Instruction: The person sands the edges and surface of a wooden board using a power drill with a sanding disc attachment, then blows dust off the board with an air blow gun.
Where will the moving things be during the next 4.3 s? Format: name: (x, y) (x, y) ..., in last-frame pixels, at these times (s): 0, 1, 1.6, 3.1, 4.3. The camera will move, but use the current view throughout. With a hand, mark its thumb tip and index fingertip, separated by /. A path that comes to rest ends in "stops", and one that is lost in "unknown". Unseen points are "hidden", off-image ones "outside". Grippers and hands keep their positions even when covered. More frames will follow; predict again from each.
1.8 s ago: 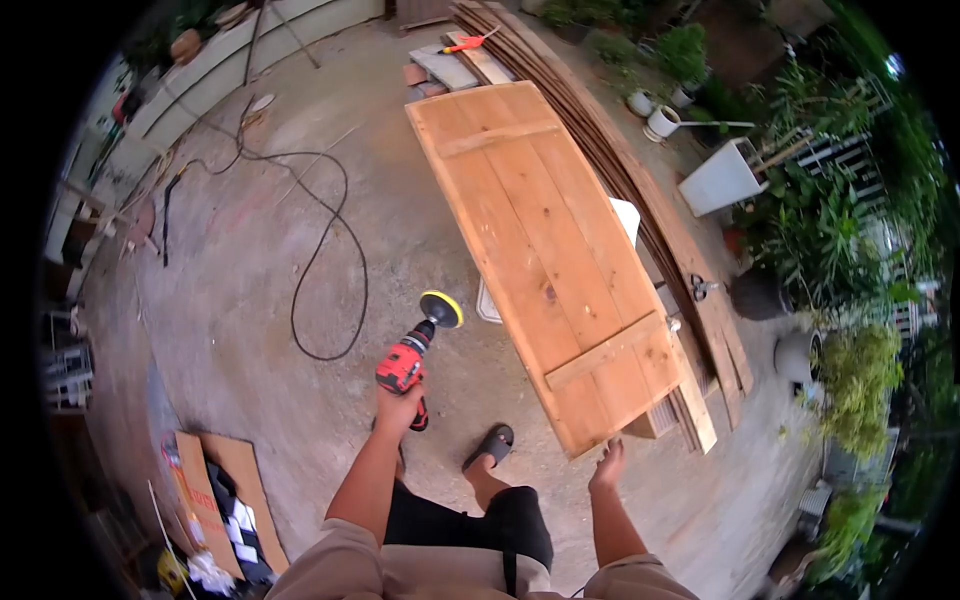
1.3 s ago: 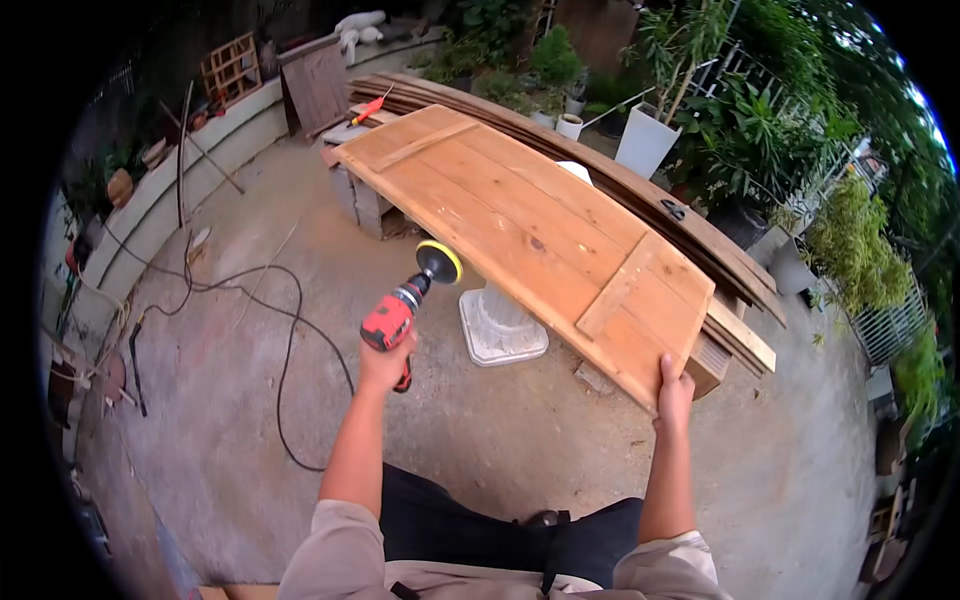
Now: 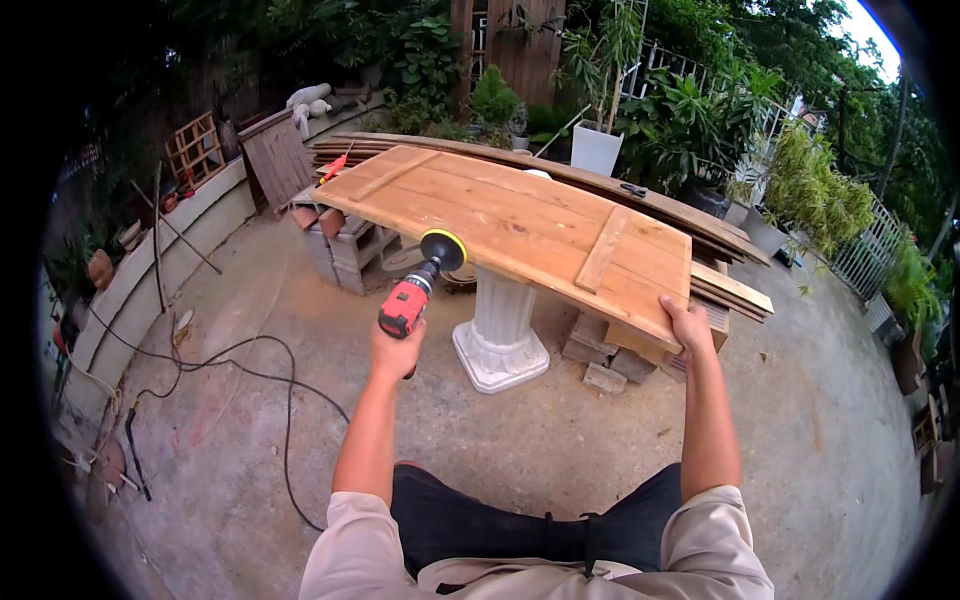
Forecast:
red cordless drill with sanding disc: (406, 303) (458, 329) (475, 339) (479, 341) (514, 360)
left hand: (419, 320)/(415, 312) (466, 350)/(462, 344) (482, 356)/(476, 351) (497, 365)/(494, 357) (521, 379)/(517, 372)

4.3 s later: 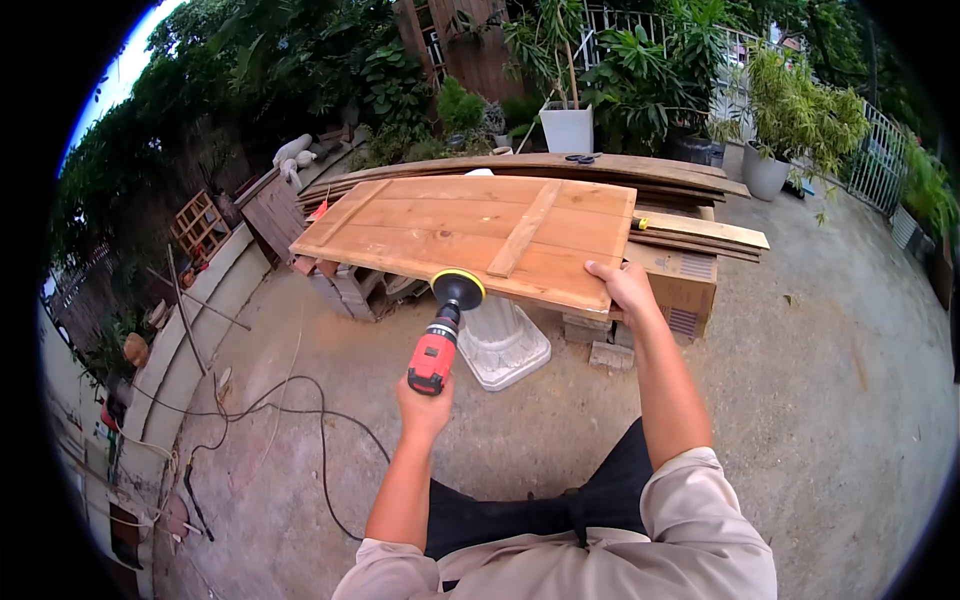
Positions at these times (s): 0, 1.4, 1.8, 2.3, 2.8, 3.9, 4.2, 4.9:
red cordless drill with sanding disc: (434, 355) (431, 357) (448, 361) (449, 364) (459, 369) (457, 369) (467, 373) (491, 379)
left hand: (443, 373)/(440, 366) (448, 377)/(443, 372) (452, 380)/(443, 372) (465, 382)/(454, 372) (475, 383)/(469, 381) (473, 384)/(468, 384) (484, 387)/(478, 387) (503, 395)/(496, 393)

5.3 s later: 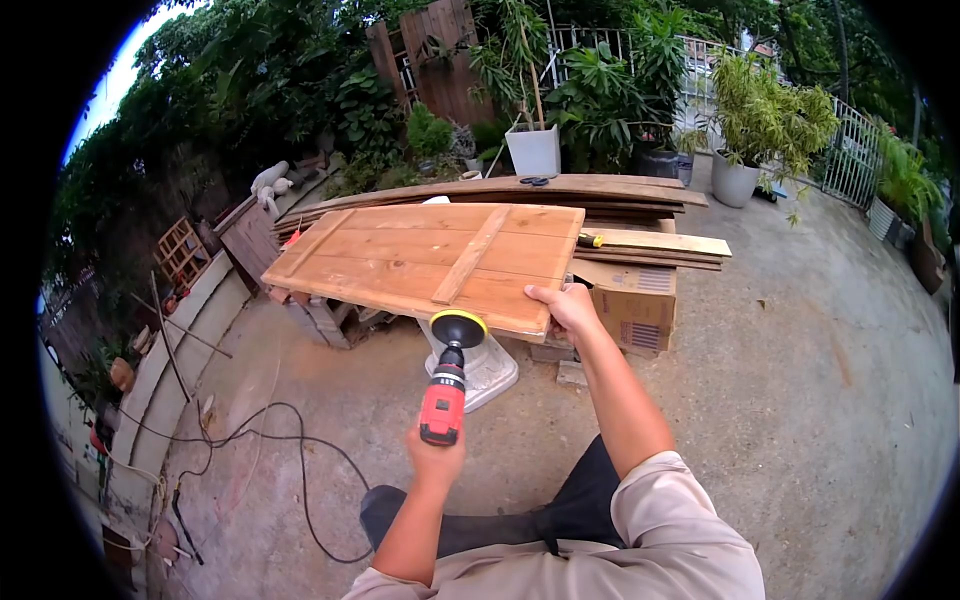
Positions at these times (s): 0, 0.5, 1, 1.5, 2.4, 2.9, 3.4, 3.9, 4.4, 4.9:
red cordless drill with sanding disc: (444, 406) (450, 411) (448, 410) (456, 410) (454, 412) (387, 372) (296, 327) (230, 291) (228, 271) (241, 279)
left hand: (456, 418)/(450, 415) (461, 424)/(449, 414) (461, 424)/(452, 418) (472, 423)/(462, 414) (467, 424)/(444, 399) (393, 384)/(381, 363) (298, 341)/(298, 344) (235, 297)/(235, 297) (232, 274)/(231, 273) (242, 282)/(243, 281)
right hand: (528, 289)/(537, 300) (526, 288)/(535, 297) (528, 288)/(535, 299) (529, 288)/(537, 299) (527, 288)/(536, 294) (526, 288)/(535, 293) (512, 283)/(557, 249) (359, 260)/(413, 229) (363, 275)/(413, 233) (362, 273)/(413, 234)

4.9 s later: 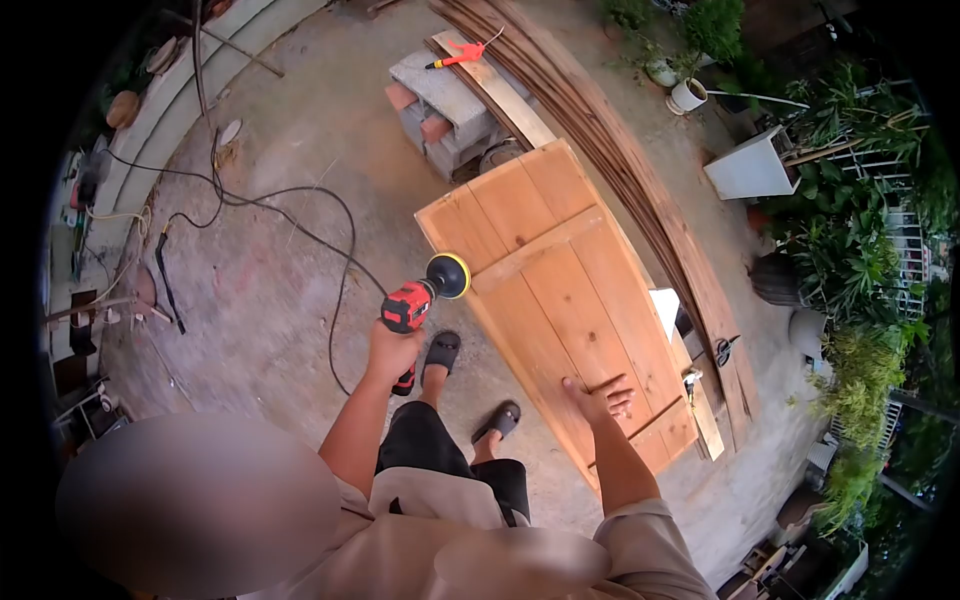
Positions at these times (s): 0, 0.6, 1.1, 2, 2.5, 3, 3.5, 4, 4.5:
red cordless drill with sanding disc: (410, 304) (489, 418) (528, 483) (574, 548) (415, 448) (373, 320) (405, 263) (369, 285) (386, 266)
left hand: (418, 329)/(420, 329) (498, 440)/(497, 437) (534, 494)/(530, 488) (563, 558)/(567, 545) (436, 464)/(435, 457) (392, 338)/(396, 307) (423, 283)/(428, 256) (382, 302)/(387, 283) (395, 288)/(408, 269)
right hand: (565, 382)/(626, 377) (567, 386)/(628, 381) (566, 383)/(627, 381) (570, 374)/(630, 376) (564, 376)/(628, 362) (546, 460)/(594, 426) (610, 466)/(643, 477) (584, 326)/(613, 318) (588, 327)/(615, 319)

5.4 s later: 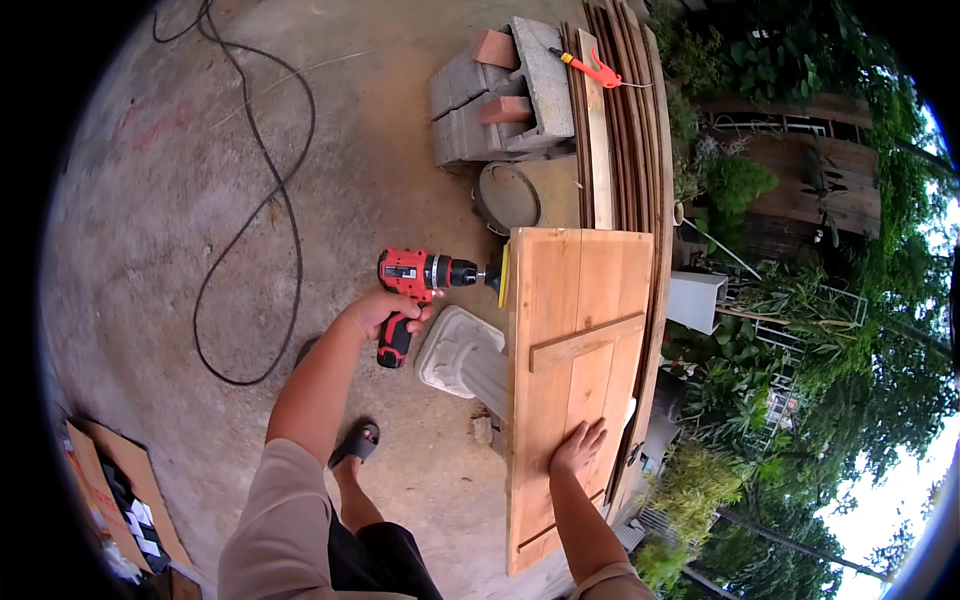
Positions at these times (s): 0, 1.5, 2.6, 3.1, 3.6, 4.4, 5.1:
red cordless drill with sanding disc: (413, 274) (426, 421) (442, 504) (450, 542) (437, 559) (453, 548) (460, 578)
left hand: (415, 314)/(438, 294) (430, 455)/(446, 436) (446, 529)/(457, 513) (453, 563)/(463, 550) (445, 575)/(450, 563) (456, 564)/(465, 552) (466, 591)/(469, 585)

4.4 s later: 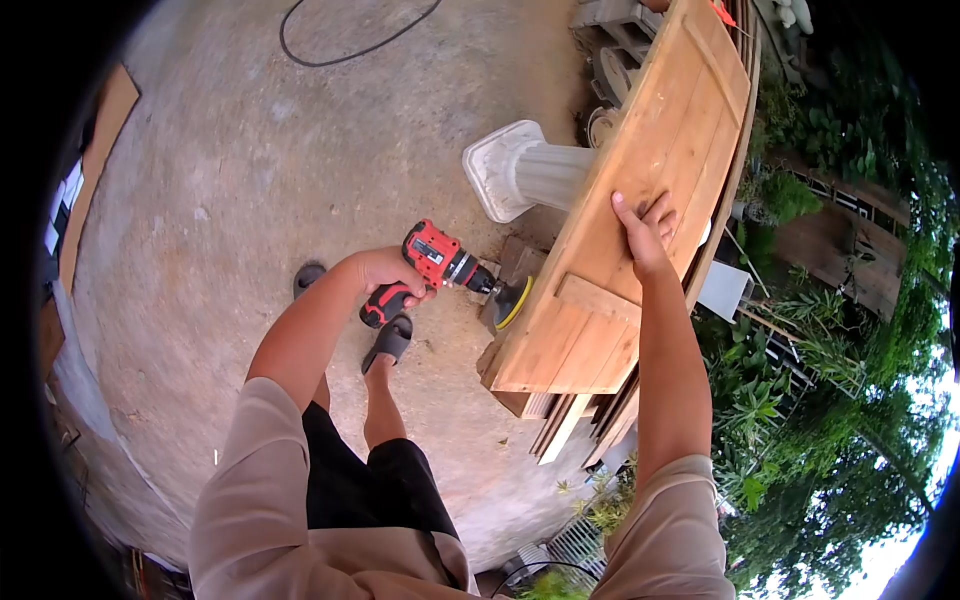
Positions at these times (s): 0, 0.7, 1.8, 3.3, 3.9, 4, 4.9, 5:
red cordless drill with sanding disc: (437, 256) (395, 367) hidden (318, 551) (256, 557) (231, 537) (114, 477) (119, 473)
left hand: (421, 297)/(446, 287) (388, 407)/(399, 398) (349, 502)/(337, 501) (316, 554)/(312, 553) (267, 562)/(260, 559) (238, 547)/(234, 545) (125, 483)/(123, 481) (130, 482)/(128, 480)
right hand: (614, 193)/(671, 198) (614, 194)/(669, 195) outside outside (400, 547)/(389, 537) (395, 539)/(384, 526) (354, 447)/(366, 423) (345, 445)/(351, 427)

